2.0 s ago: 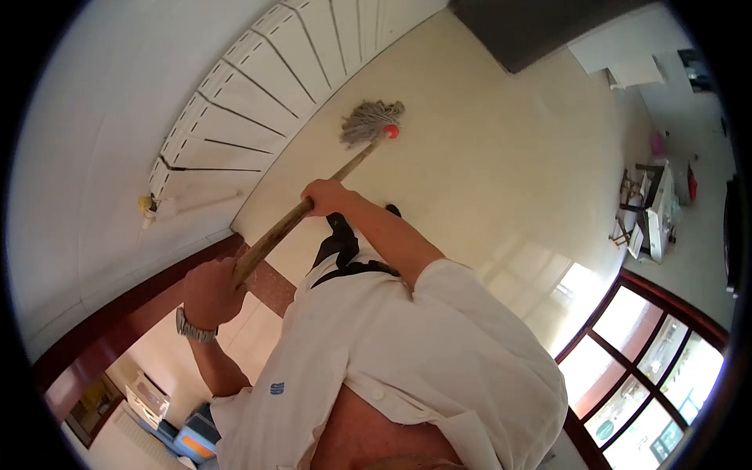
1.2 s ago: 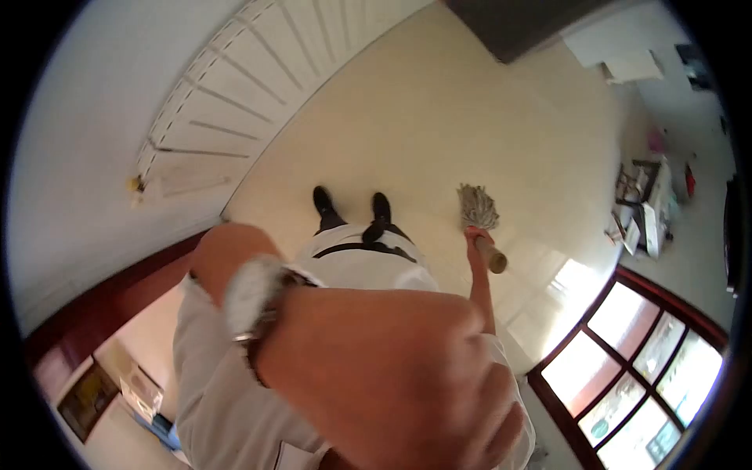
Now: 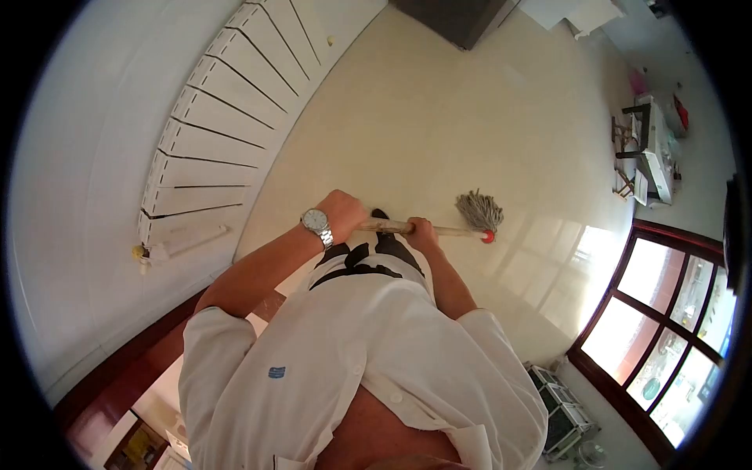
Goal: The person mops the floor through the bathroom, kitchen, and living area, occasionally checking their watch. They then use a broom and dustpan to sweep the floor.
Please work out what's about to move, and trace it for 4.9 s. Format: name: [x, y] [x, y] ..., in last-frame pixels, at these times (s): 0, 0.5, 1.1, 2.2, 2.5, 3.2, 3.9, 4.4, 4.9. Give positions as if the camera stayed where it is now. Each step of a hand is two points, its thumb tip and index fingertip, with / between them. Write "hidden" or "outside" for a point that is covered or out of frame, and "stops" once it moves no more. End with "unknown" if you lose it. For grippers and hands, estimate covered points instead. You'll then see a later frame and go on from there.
string mop with wooden handle: [432, 230] [454, 262] [375, 234] [245, 250] [292, 208] [427, 253] [335, 271] [218, 287] [216, 302]
left hand: [349, 220]/[349, 221] [420, 237]/[418, 236] [322, 241]/[319, 244] [222, 355]/[218, 352] [262, 312]/[256, 308] [374, 276]/[373, 271] [272, 292]/[272, 290] [194, 375]/[186, 377] [190, 392]/[181, 392]
right hand: [404, 230]/[410, 225] [441, 257]/[450, 259] [381, 234]/[385, 228] [256, 278]/[251, 270] [305, 229]/[297, 223] [429, 249]/[430, 244] [351, 264]/[351, 256] [235, 299]/[231, 293] [224, 321]/[221, 314]

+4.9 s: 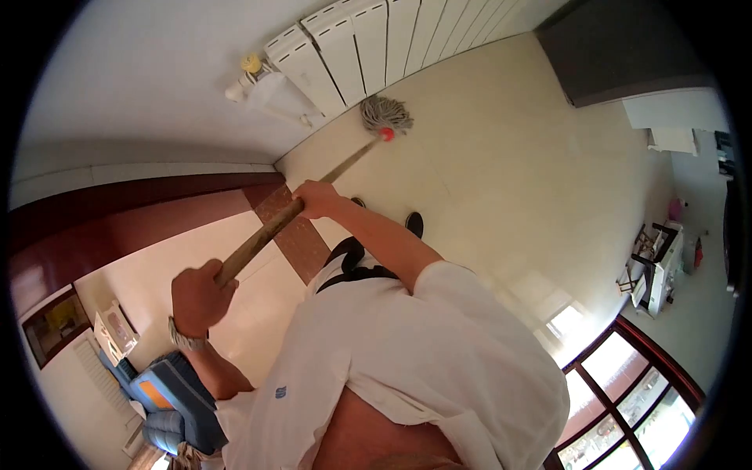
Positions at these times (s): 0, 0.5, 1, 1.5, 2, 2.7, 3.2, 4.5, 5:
string mop with wooden handle: [331, 177] [441, 230] [486, 284] [417, 235] [290, 185] [364, 223] [454, 309] [256, 230] [257, 248]
left hand: [231, 280]/[215, 275] [396, 233]/[390, 224] [469, 278]/[467, 269] [364, 237]/[360, 231] [209, 285]/[196, 285] [232, 269]/[226, 256] [430, 315]/[431, 304] [200, 325]/[191, 324] [179, 329]/[174, 323]
right hand: [299, 210]/[297, 199] [426, 230]/[432, 224] [470, 282]/[476, 279] [408, 236]/[414, 229] [278, 216]/[276, 201] [315, 232]/[321, 218] [442, 298]/[448, 296] [258, 243]/[254, 236] [244, 266]/[245, 254]

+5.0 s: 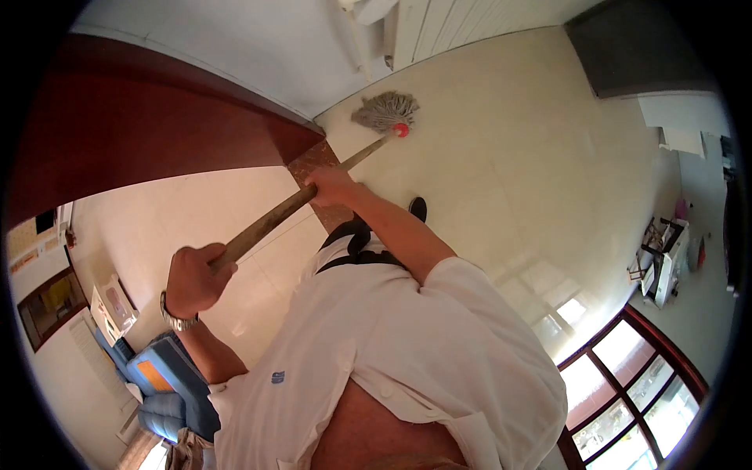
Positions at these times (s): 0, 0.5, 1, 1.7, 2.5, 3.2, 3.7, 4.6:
string mop with wooden handle: [345, 166] [449, 223] [496, 237] [367, 178] [347, 173] [442, 204] [346, 177] [339, 181]
left hand: [230, 265]/[221, 256] [415, 244]/[410, 232] [487, 238]/[482, 234] [324, 257]/[315, 258] [267, 292]/[258, 304] [392, 226]/[389, 223] [272, 233]/[263, 237] [303, 271]/[299, 285]
right hand: [308, 199]/[308, 185] [437, 220]/[442, 211] [483, 230]/[487, 227] [373, 174]/[369, 168] [328, 207]/[322, 194] [444, 204]/[444, 196] [357, 180]/[354, 171] [339, 179]/[336, 167]

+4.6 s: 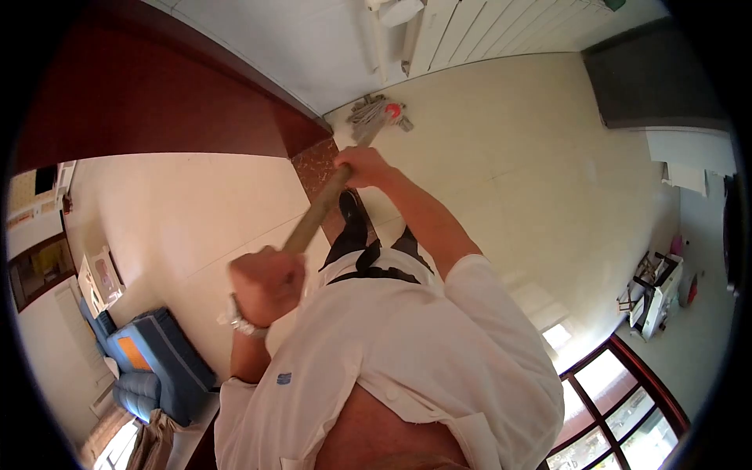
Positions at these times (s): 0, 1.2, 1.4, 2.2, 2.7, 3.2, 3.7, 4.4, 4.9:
string mop with wooden handle: [343, 175] [342, 194] [378, 194] [508, 289] [433, 252] [331, 220] [388, 277] [409, 323] [364, 258]
left hand: [297, 256]/[291, 270] [172, 253]/[176, 270] [200, 225]/[198, 243] [480, 276]/[475, 263] [329, 233]/[328, 226] [182, 191]/[173, 190] [284, 183]/[277, 183] [399, 302]/[396, 293] [308, 220]/[305, 218]
right hand: [342, 175]/[341, 163] [290, 222]/[292, 207] [320, 211]/[323, 198] [473, 265]/[478, 261] [393, 226]/[400, 224] [286, 197]/[294, 189] [350, 244]/[361, 240] [399, 309]/[405, 309] [361, 254]/[366, 248]

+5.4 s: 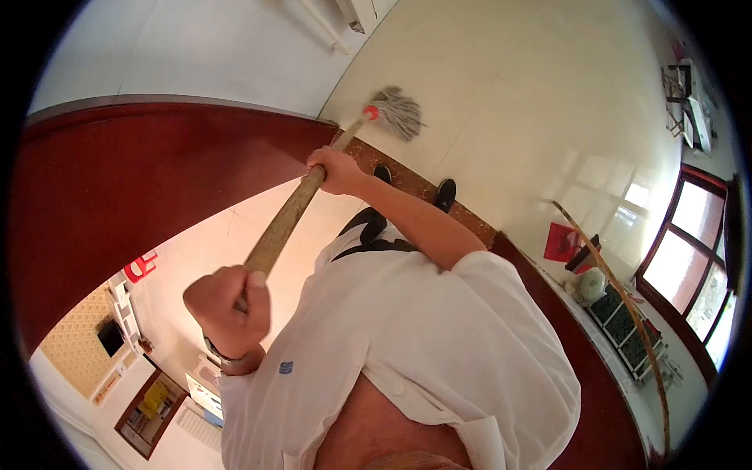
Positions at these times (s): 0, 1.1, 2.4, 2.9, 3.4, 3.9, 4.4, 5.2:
string mop with wooden handle: [320, 173] [455, 222] [299, 250] [329, 287] [388, 320] [407, 324] [272, 321] [283, 338]
left hand: [257, 269]/[245, 289] [389, 216]/[375, 224] [201, 333]/[201, 332] [246, 386]/[241, 381] [309, 370]/[308, 365] [342, 363]/[349, 366] [194, 376]/[208, 374] [200, 379]/[205, 383]
right hand: [312, 173]/[315, 167] [431, 217]/[436, 208] [281, 248]/[279, 241] [291, 273]/[295, 265] [381, 295]/[384, 282] [406, 293]/[409, 289] [289, 285]/[286, 283] [279, 313]/[284, 308]

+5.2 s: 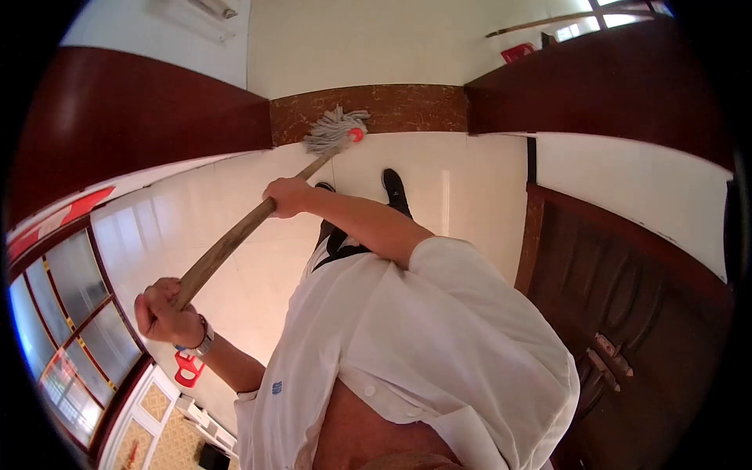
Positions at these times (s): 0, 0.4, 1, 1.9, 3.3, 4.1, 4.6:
string mop with wooden handle: [270, 204] [412, 190] [338, 241] [269, 260] [439, 170] [417, 87] [435, 14]
left hand: [149, 287]/[159, 296] [339, 204]/[344, 210] [249, 296]/[265, 304] [180, 384]/[195, 391] [356, 224]/[331, 229] [368, 42]/[349, 39] outside
right hand: [270, 212]/[274, 205] [399, 193]/[403, 182] [352, 223]/[352, 218] [258, 288]/[259, 280] [392, 196]/[392, 185] [409, 110]/[417, 110] [418, 10]/[422, 17]

